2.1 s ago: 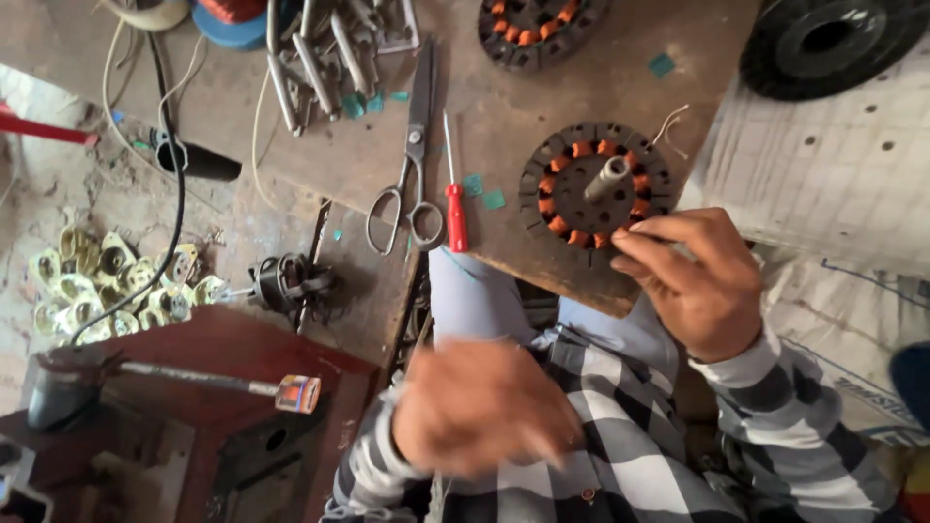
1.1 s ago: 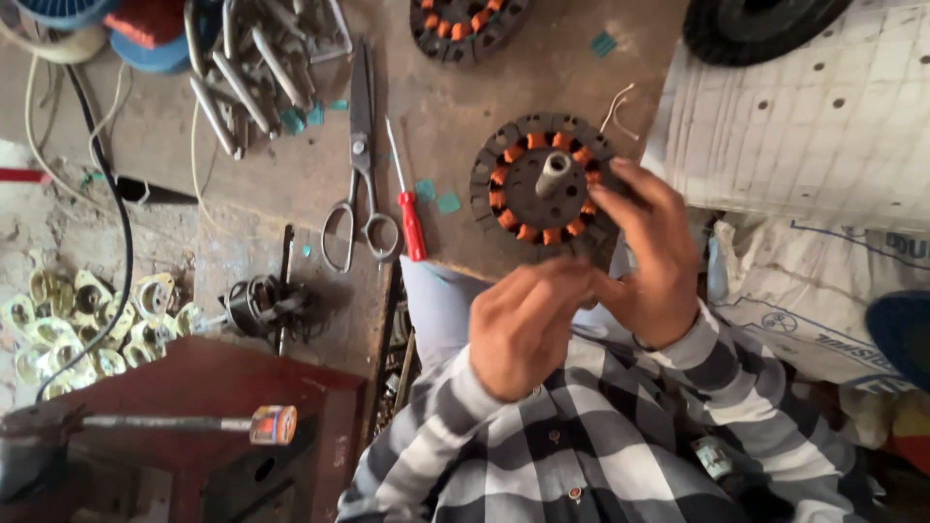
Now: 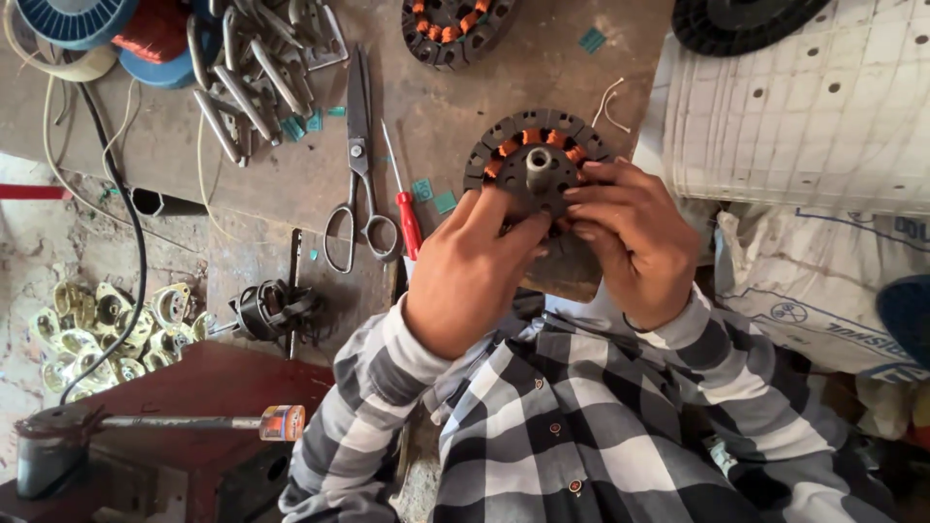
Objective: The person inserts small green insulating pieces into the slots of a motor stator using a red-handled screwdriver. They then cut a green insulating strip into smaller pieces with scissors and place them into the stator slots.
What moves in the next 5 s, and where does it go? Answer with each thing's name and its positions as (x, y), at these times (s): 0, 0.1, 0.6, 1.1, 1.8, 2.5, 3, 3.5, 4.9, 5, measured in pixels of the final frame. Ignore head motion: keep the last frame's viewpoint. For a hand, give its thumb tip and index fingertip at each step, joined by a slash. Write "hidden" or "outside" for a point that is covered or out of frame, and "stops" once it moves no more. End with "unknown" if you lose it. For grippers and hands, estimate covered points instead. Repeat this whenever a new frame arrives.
motor stator with copper coils and shaft: (538, 182) (536, 183) (533, 185) (528, 188) (521, 189) (513, 190) (509, 202) (505, 197) (500, 187) (498, 190)
left hand: (534, 253)/(548, 214) (541, 254)/(548, 220) (534, 263)/(532, 231) (525, 253)/(520, 220) (571, 180)/(564, 149) (504, 226)/(496, 207) (499, 216)/(492, 200) (487, 205)/(484, 184) stops
right hand: (573, 222)/(575, 208) (574, 222)/(574, 208) (568, 218)/(568, 204) (561, 226)/(570, 204) (554, 254)/(579, 193) (524, 181)/(512, 143) (507, 205)/(492, 143) (493, 207)/(501, 144) (494, 180)/(504, 132) (493, 185)/(488, 135)

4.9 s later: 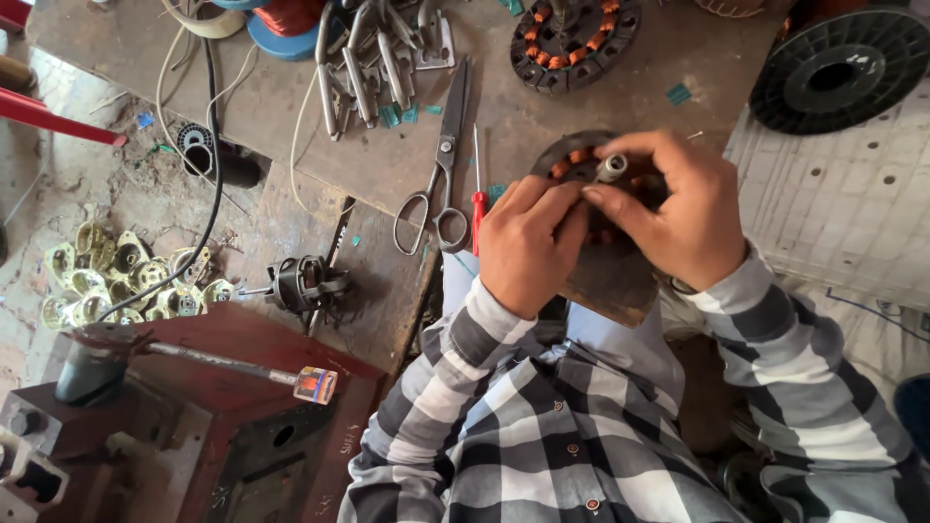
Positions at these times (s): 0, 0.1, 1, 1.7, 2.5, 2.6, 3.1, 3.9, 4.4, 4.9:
motor stator with copper coils and shaft: (596, 193) (596, 195) (601, 194) (596, 191) (597, 196) (594, 197) (593, 200) (605, 194) (608, 197) (619, 199)
left hand: (580, 206)/(579, 186) (583, 205)/(582, 184) (580, 208)/(584, 185) (503, 218)/(500, 198) (481, 228)/(465, 214) (492, 234)/(474, 220) (458, 222)/(443, 210) (560, 220)/(545, 180) (608, 189)/(616, 127) (640, 189)/(609, 152)
right hand: (593, 186)/(613, 146) (595, 188)/(602, 144) (585, 189)/(614, 150) (687, 199)/(709, 152) (648, 232)/(674, 172) (651, 230)/(673, 170) (652, 232)/(671, 173) (668, 242)/(704, 174) (647, 249)/(702, 169) (648, 253)/(699, 171)

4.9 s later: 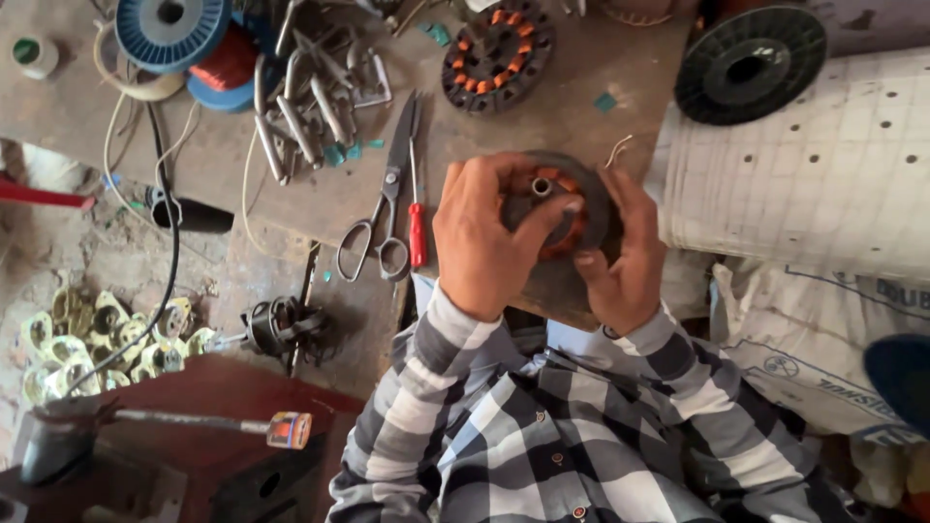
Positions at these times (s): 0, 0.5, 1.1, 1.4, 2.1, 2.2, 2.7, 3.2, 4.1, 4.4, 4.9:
left hand: (562, 196)/(527, 165) (284, 8)/outside (538, 199)/(542, 150) (533, 184)/(536, 156) (297, 10)/(300, 6) outside outside (2, 32)/outside (563, 194)/(530, 164) (423, 89)/(395, 70) outside
right hand: (583, 255)/(625, 169) (576, 253)/(614, 173) (571, 250)/(614, 171) (565, 257)/(614, 170) (565, 254)/(614, 173) (565, 254)/(616, 176) (572, 254)/(622, 180) (578, 250)/(623, 176) (572, 256)/(615, 179) (562, 260)/(611, 183) (567, 260)/(618, 185)

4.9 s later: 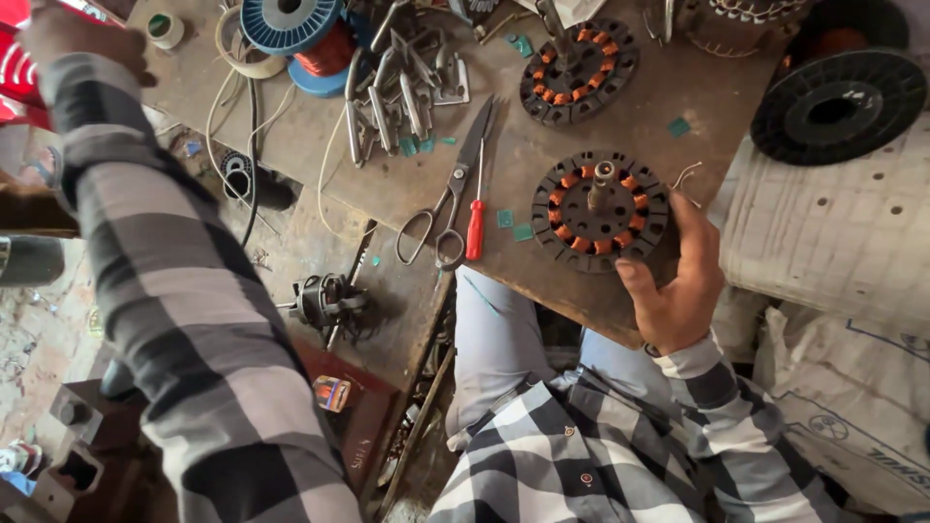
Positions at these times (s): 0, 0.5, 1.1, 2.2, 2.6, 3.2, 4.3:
motor stator with copper coils and shaft: (599, 209) (602, 212) (598, 208) (610, 219) (595, 195) (596, 228) (582, 201)
long green insulating strip: hidden hidden hidden (781, 316) (770, 285) (733, 300) (668, 228)
left hand: (133, 31)/(76, 16) (132, 28)/(75, 3) (48, 7)/(80, 34) (639, 341)/(633, 297) (619, 177)/(607, 150) (622, 133)/(614, 171) (489, 214)/(486, 189)
right hand: (619, 262)/(681, 196) (631, 262)/(683, 195) (635, 257)/(680, 195) (734, 324)/(697, 296) (731, 294)/(711, 283) (674, 304)/(663, 294) (629, 249)/(640, 242)

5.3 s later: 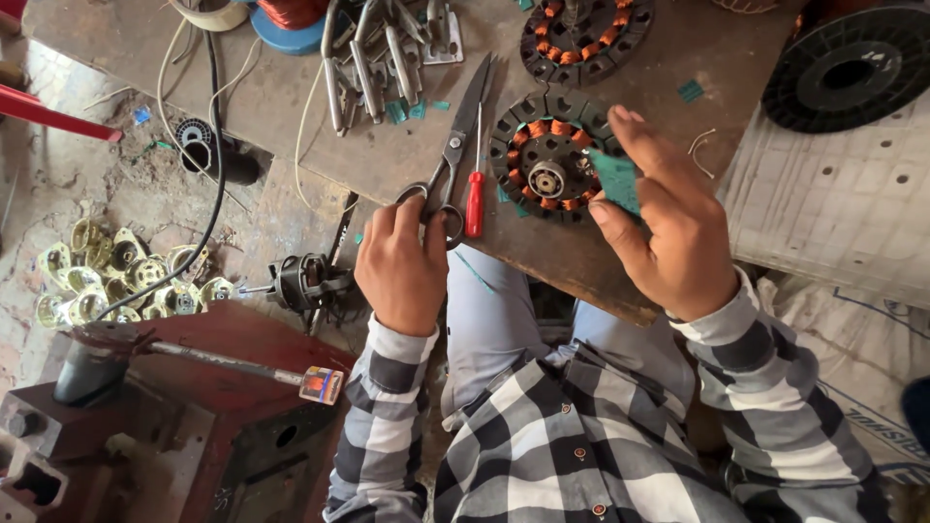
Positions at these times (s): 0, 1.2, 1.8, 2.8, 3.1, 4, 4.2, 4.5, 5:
motor stator with copper coils and shaft: (554, 155) (508, 79) stops
large metal scissors: (453, 148) (537, 259) (543, 285) (610, 318) (612, 318) (615, 320) (613, 320) (612, 316) (531, 291)
long green insulating strip: (616, 182) (726, 278) (668, 196) (712, 149) (729, 150) (736, 156) (733, 156) (728, 156) (692, 250)
left hand: (437, 213)/(420, 198) (594, 302)/(567, 264) (614, 319)/(586, 287) (616, 401)/(592, 311) (609, 393)/(596, 311) (597, 381)/(597, 317) (598, 384)/(595, 318) (599, 384)/(594, 313) (561, 341)/(509, 269)
right hand: (598, 202)/(626, 194) (671, 291)/(652, 270) (645, 288)/(663, 247) (660, 259)/(683, 216) (665, 262)/(695, 220) (666, 264)/(697, 228) (665, 263)/(696, 224) (653, 269)/(681, 233) (697, 289)/(707, 264)

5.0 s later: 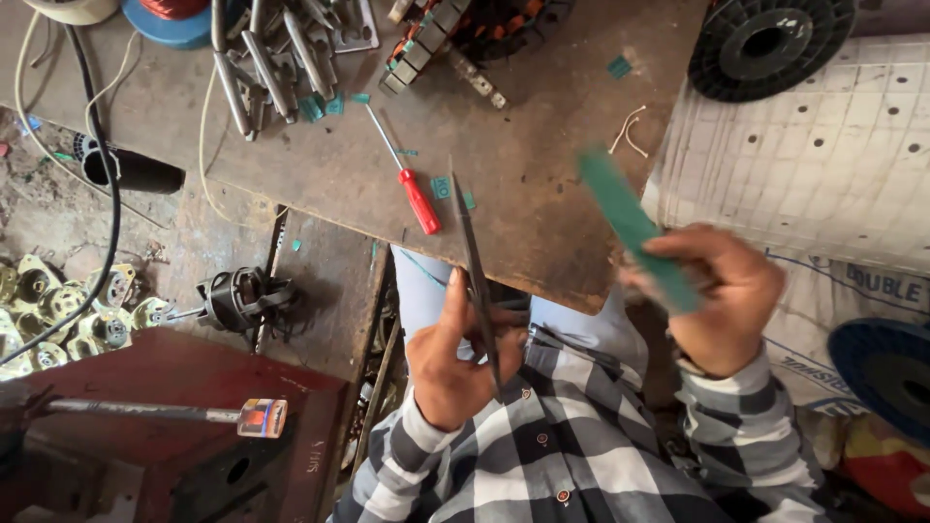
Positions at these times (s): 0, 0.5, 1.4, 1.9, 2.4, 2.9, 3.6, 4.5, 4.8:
large metal scissors: (478, 286) (460, 276) (556, 312) (558, 308) (558, 308) (558, 309) (558, 308) (556, 321) (562, 309)
long green insulating strip: (636, 230) (645, 265) (667, 256) (666, 256) (668, 254) (669, 256) (665, 257) (666, 255) (652, 246)
left hand: (514, 332)/(453, 263) (535, 328)/(437, 244) (573, 397)/(534, 309) (572, 388)/(539, 307) (571, 388)/(538, 306) (572, 387)/(539, 306) (568, 385)/(540, 306) (567, 396)/(539, 308) (580, 393)/(543, 305)
right hand: (644, 269)/(652, 243) (696, 251)/(687, 263) (597, 237)/(592, 218) stops

